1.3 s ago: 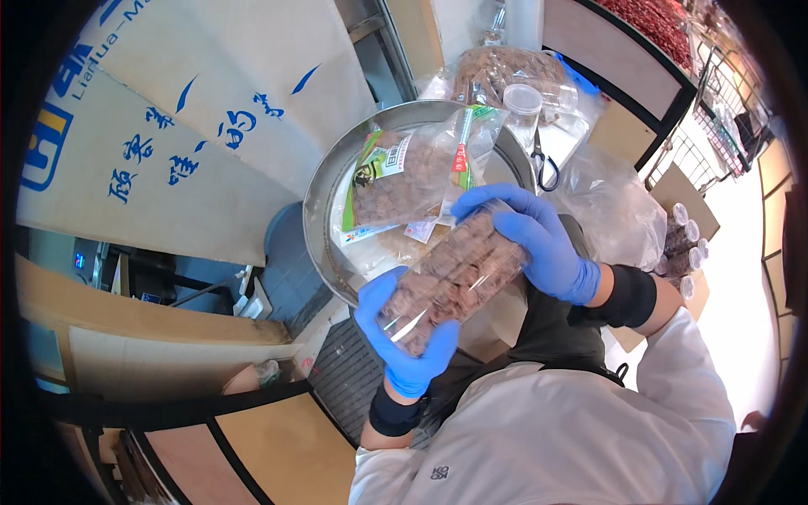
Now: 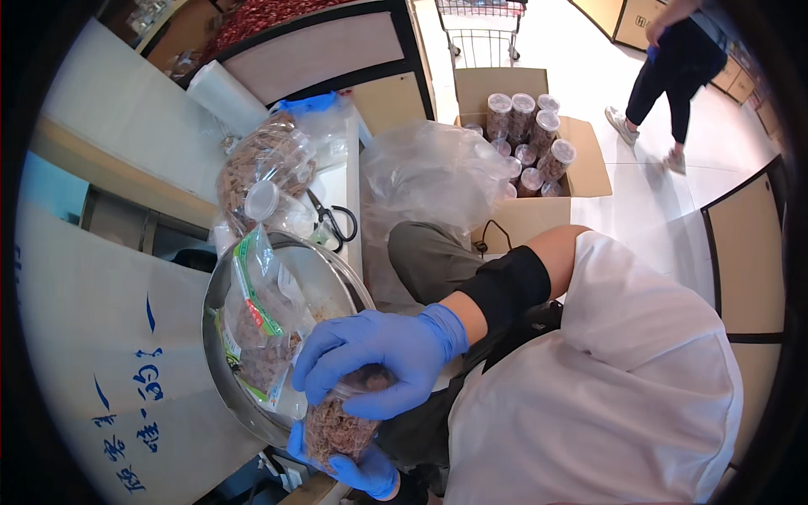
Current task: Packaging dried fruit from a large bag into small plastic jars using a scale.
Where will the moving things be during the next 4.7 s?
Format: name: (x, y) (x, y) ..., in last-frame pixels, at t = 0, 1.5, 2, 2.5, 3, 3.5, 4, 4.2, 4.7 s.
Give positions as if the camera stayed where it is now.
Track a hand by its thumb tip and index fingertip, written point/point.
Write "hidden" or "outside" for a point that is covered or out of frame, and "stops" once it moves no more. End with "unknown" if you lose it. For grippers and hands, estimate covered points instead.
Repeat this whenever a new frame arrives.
clear lidded jar full of dried fruit: (346, 417) (527, 180) (506, 146) (502, 150) (502, 150) (500, 145) (505, 193) (499, 203) (526, 175)
second lidded jar full of dried fruit: (506, 192) (506, 192) (506, 192) (500, 198) (472, 201) (483, 190) (483, 190) hidden hidden
left hand: (326, 457)/(297, 414) (358, 376)/(327, 363) (355, 370)/(328, 360) (340, 371)/(312, 361) (338, 369)/(316, 364) (339, 368)/(318, 364) (345, 366)/(323, 360) (346, 370)/(327, 365) (323, 408)/(318, 408)
right hand: (358, 413)/(318, 403) (516, 159)/(522, 150) (505, 138)/(510, 122) (487, 207)/(495, 206) (467, 204)/(468, 206) (495, 135)/(503, 121) (499, 189)/(502, 172) (499, 204)/(500, 190) (533, 159)/(530, 160)

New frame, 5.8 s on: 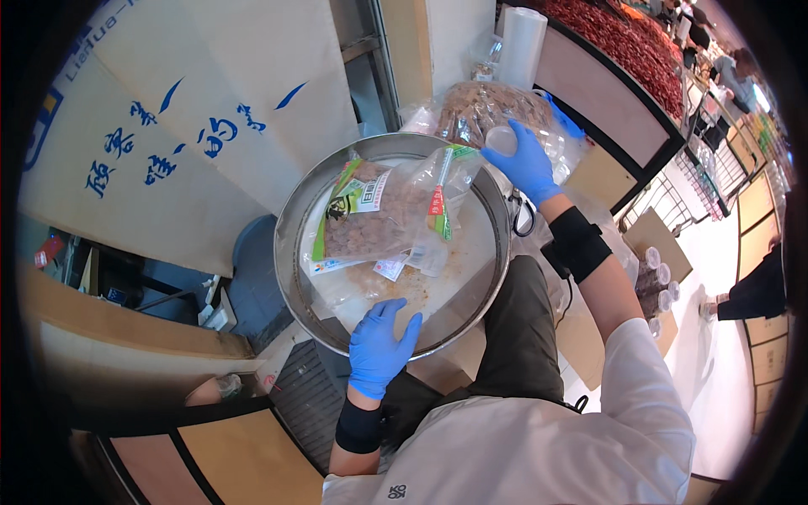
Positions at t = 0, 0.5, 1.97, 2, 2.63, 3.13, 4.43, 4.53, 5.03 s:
clear plastic jar: (500, 151) (531, 139) (473, 383) (470, 385) (318, 324) (358, 263) (385, 271) stops
clear plastic jar lid: (501, 140) (549, 124) (527, 353) (523, 357) (433, 254) hidden hidden hidden hidden
green-edged plastic bag of dried fruit: (391, 208) (391, 208) (391, 208) (391, 208) (391, 208) (391, 198) (388, 194) (382, 197) (370, 205)
left hand: (415, 315)/(402, 300) (412, 312)/(396, 293) (433, 406)/(468, 376) (426, 404)/(467, 379) (371, 363)/(323, 309) (385, 293)/(329, 273) (398, 306)/(347, 263) stops
right hand: (487, 146)/(515, 117) (535, 125)/(555, 104) (545, 381)/(511, 336) (542, 381)/(509, 346) (473, 292)/(451, 267) (444, 269)/(444, 264) (397, 201)/(400, 205) (391, 212)/(394, 213) (380, 223)/(381, 224)

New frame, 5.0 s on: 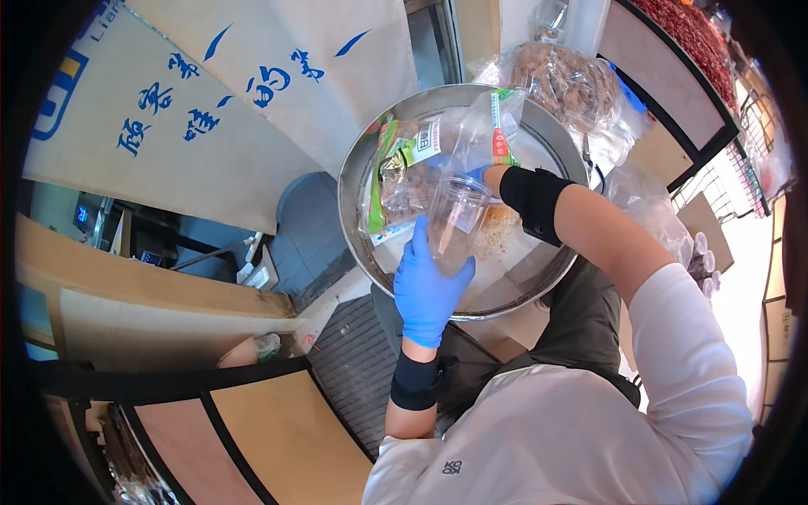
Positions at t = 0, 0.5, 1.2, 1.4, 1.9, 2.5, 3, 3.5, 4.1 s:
green-edged plastic bag of dried fruit: (439, 157) (434, 156) (433, 164) (425, 170) stops
handful of brown dried fruit: hidden hidden (488, 191) (504, 197) (491, 180) (473, 154) (471, 159) (483, 137) (468, 174)
right hand: (448, 176)/(448, 178) (453, 178)/(453, 179) (474, 176)/(473, 178) (483, 181)/(491, 181) (471, 183)/(473, 179) (445, 159)/(448, 165) (440, 168)/(440, 172) (454, 130)/(434, 137) (453, 192)/(442, 183)

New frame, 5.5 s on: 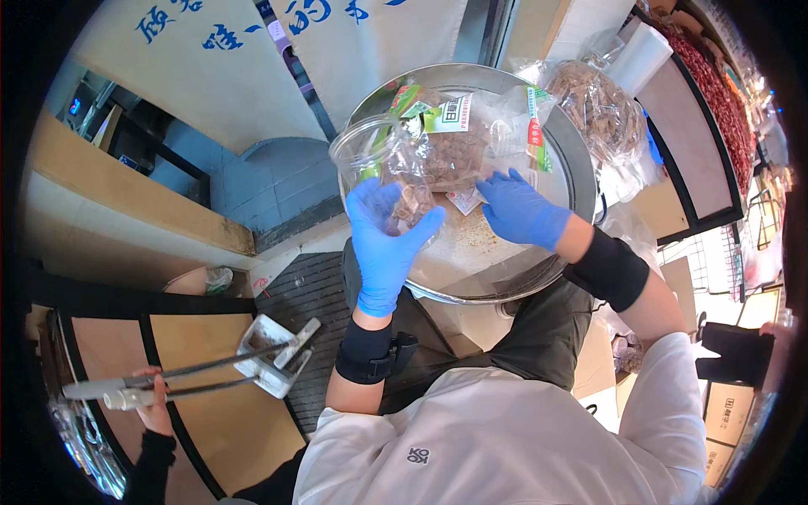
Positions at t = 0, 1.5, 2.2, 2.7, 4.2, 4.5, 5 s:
clear plastic jar: (385, 174) (437, 197) (457, 202) (462, 215) (454, 216) (437, 205) (400, 203)
handful of brown dried fruit: (409, 208) (424, 226) (436, 231) (443, 235) hidden hidden hidden
handful of brown dried fruit: hidden hidden (521, 194) (483, 176) (458, 224) (436, 214) (428, 206)
left hand: (431, 213)/(381, 179) (459, 230)/(415, 185) (457, 233)/(420, 185) (472, 247)/(443, 200) (479, 246)/(447, 187) (462, 234)/(427, 177) (416, 207)/(369, 166)
right hand: (488, 204)/(479, 184) (447, 167)/(449, 171) (497, 164)/(506, 182) (456, 153)/(464, 148) (452, 188)/(449, 172) (488, 167)/(480, 152) (501, 198)/(492, 174)

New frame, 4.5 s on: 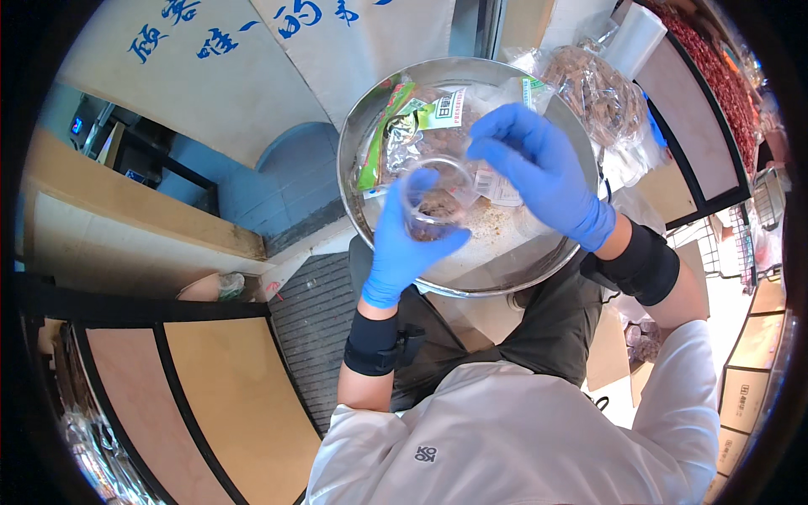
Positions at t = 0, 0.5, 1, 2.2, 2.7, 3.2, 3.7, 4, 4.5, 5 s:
clear plastic jar: (437, 199) (400, 199) (405, 205) (426, 223) (416, 215) (407, 206) (417, 212) (423, 209) (432, 212) (435, 211)
green-edged plastic bag of dried fruit: (444, 129) (444, 129) (459, 133) (483, 128) (483, 128) (483, 128) (453, 136) (448, 132) (431, 132) (431, 132)
handful of brown dried fruit: hidden hidden (458, 175) (487, 179) (447, 197) (426, 217) (440, 219) (429, 218) (435, 223) (440, 222)
left hand: (463, 227)/(426, 172) (416, 202)/(368, 165) (430, 209)/(376, 164) (452, 228)/(409, 186) (456, 228)/(401, 177) (444, 224)/(393, 173) (442, 237)/(394, 178) (453, 231)/(408, 176) (459, 239)/(426, 180) (461, 238)/(428, 180)
right hand: (482, 158)/(473, 144) (503, 190)/(493, 166) (463, 185)/(451, 162) (493, 186)/(484, 173) (444, 216)/(435, 189) (472, 193)/(460, 175) (482, 172)/(475, 153) (444, 142)/(438, 125) (418, 168)/(412, 167) (426, 170)/(426, 167)

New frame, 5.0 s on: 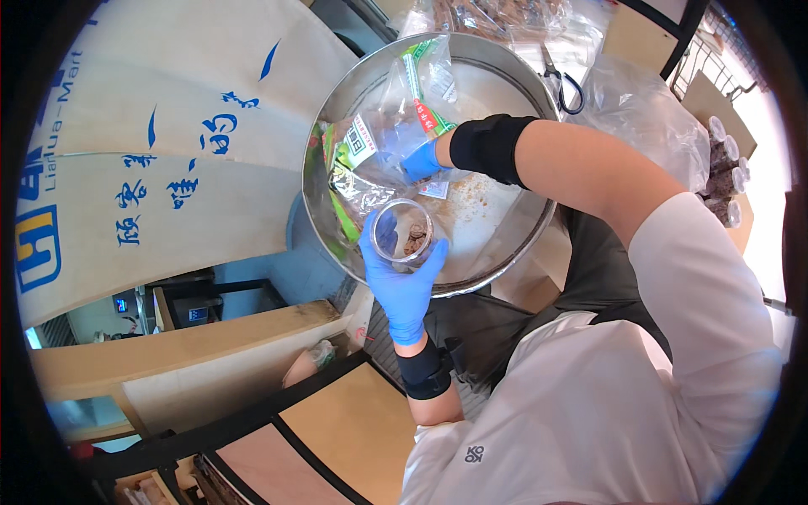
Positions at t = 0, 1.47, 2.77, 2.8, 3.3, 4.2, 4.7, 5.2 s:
clear plastic jar: (404, 232) (411, 227) (412, 223) (412, 224) (384, 231) (410, 223) (413, 225) (416, 221)
green-edged plastic bag of dried fruit: (384, 144) (388, 138) (388, 138) (388, 138) (388, 138) (394, 133) stops
handful of brown dried fruit: hidden (444, 170) (385, 222) (387, 222) (387, 239) (412, 241) stops
left hand: (442, 240)/(382, 210) (442, 234)/(383, 204) (446, 230)/(375, 206) (447, 230)/(375, 206) (420, 227)/(350, 226) (440, 226)/(371, 208) (443, 226)/(373, 207) (448, 225)/(379, 204)
right hand: (402, 179)/(402, 175) (411, 149)/(418, 160) (365, 203)/(369, 196) (366, 201)/(370, 194) (420, 160)/(413, 157) (450, 148)/(445, 131) (442, 140)/(449, 134) (421, 169)/(422, 168)

